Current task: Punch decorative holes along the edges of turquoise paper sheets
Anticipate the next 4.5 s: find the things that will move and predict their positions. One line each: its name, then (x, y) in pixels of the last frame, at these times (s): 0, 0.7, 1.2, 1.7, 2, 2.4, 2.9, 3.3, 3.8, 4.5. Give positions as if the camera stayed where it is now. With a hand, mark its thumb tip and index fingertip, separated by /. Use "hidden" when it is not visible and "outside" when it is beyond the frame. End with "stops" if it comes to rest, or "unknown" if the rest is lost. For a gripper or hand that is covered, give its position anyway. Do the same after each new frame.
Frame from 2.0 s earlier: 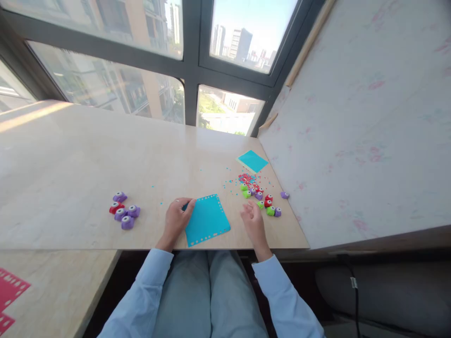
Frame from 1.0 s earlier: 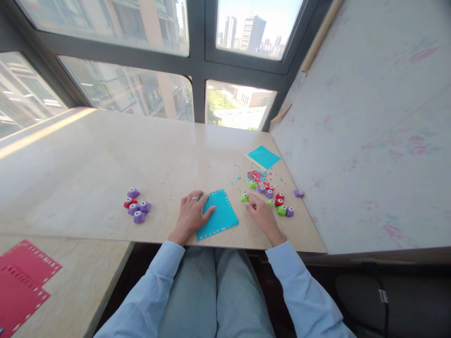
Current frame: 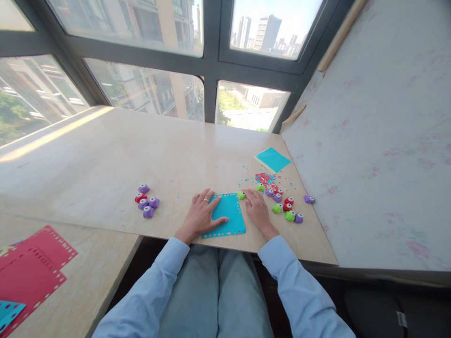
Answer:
green craft punch: (242, 195) (236, 198) (234, 198) (235, 207) (234, 211) (235, 210) (236, 212) stops
left hand: (227, 219)/(221, 198) (226, 218)/(221, 197) (226, 216)/(222, 196) (225, 214)/(219, 195) (224, 212)/(219, 196) (224, 213)/(219, 196) (222, 211)/(219, 195) (222, 211)/(219, 195) (224, 211)/(217, 193) (219, 205)/(215, 195)
right hand: (247, 200)/(240, 189) (242, 200)/(239, 193) (242, 200)/(239, 195) (244, 210)/(240, 204) (243, 216)/(240, 210) (243, 215)/(241, 209) (242, 217)/(241, 211) (242, 217)/(241, 211) (242, 217)/(241, 210) (249, 205)/(251, 203)

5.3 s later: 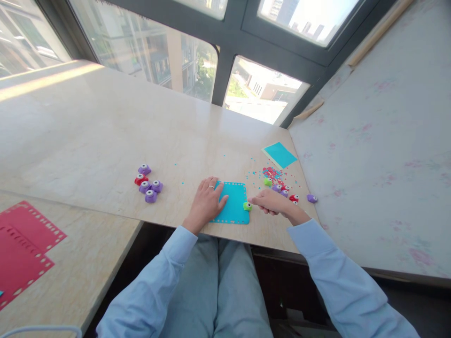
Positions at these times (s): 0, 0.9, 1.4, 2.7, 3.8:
left hand: (227, 196)/(224, 184) (227, 196)/(223, 184) (227, 196)/(224, 184) (227, 195)/(223, 184) (207, 198)/(211, 196)
right hand: (249, 201)/(262, 210) (249, 204)/(261, 216) (245, 205)/(261, 215) (249, 203)/(261, 215) (244, 212)/(240, 200)

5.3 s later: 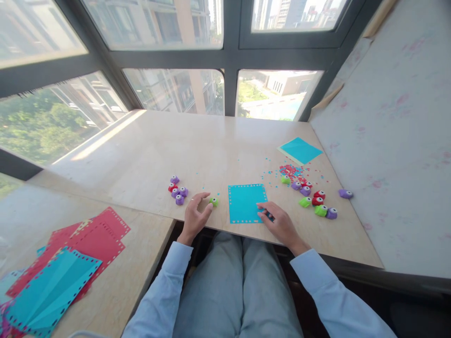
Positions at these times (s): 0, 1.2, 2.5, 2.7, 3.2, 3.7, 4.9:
turquoise paper sheet with punched edges: (247, 204) (248, 202) (243, 202) (241, 203) stops
left hand: (210, 203)/(209, 195) (221, 208)/(220, 200) (220, 208)/(220, 201) (221, 209)/(220, 202) (222, 210)/(220, 199) (217, 209)/(218, 203) (218, 208)/(217, 197)
right hand: (260, 213)/(256, 206) (256, 203)/(263, 193) (250, 200)/(253, 197) (248, 200)/(250, 196) (244, 200)/(247, 198) (250, 211)/(247, 196) (246, 215)/(241, 203)

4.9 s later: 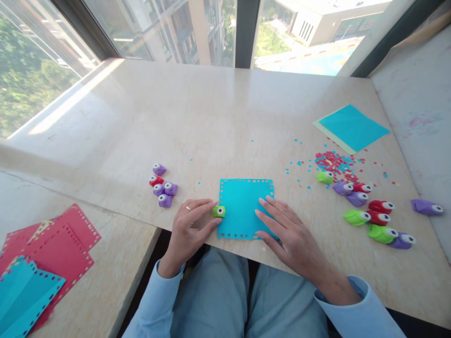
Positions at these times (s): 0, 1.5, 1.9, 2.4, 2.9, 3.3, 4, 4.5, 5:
green craft punch: (219, 211) (219, 221) (219, 221) (219, 219) (221, 213) stops
left hand: (218, 219)/(218, 203) (225, 211)/(202, 210) (228, 216)/(204, 210) (229, 216)/(211, 204) (217, 214)/(218, 207) (217, 214)/(217, 206) (218, 214)/(217, 205) (227, 215)/(218, 206) (231, 215)/(222, 207)
right hand: (260, 232)/(254, 213) (287, 219)/(277, 208) (287, 219)/(276, 207) (288, 218)/(277, 209) (284, 216)/(277, 209) (285, 215)/(280, 206) (284, 216)/(278, 207) (286, 217)/(278, 210) (287, 217)/(277, 211)

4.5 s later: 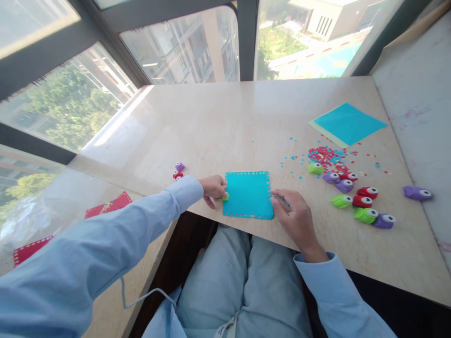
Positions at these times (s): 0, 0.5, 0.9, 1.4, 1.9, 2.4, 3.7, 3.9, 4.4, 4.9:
green craft punch: (225, 196) (225, 195) (224, 197) (222, 197) (219, 198) (219, 195) (196, 189) (191, 187) stops
left hand: (230, 199)/(223, 191) (233, 199)/(226, 193) (234, 202)/(226, 191) (230, 202)/(219, 187) (224, 200)/(214, 191) (224, 203)/(219, 193) (197, 193)/(193, 189) (192, 192)/(188, 181) (239, 189)/(242, 181) (242, 186)/(246, 186)
right hand: (275, 198)/(269, 193) (276, 199)/(270, 195) (277, 199)/(271, 196) (272, 201)/(268, 191) (268, 201)/(264, 194) (271, 199)/(267, 192) (284, 207)/(280, 203) (284, 207)/(280, 203) (287, 207)/(282, 203) (294, 206)/(287, 201)

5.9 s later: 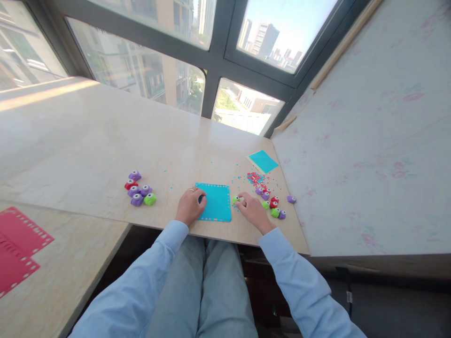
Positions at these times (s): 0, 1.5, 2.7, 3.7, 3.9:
left hand: (204, 197)/(207, 197) (203, 196)/(206, 197) (221, 213)/(217, 202) (227, 216)/(226, 203) (228, 217)/(227, 203)

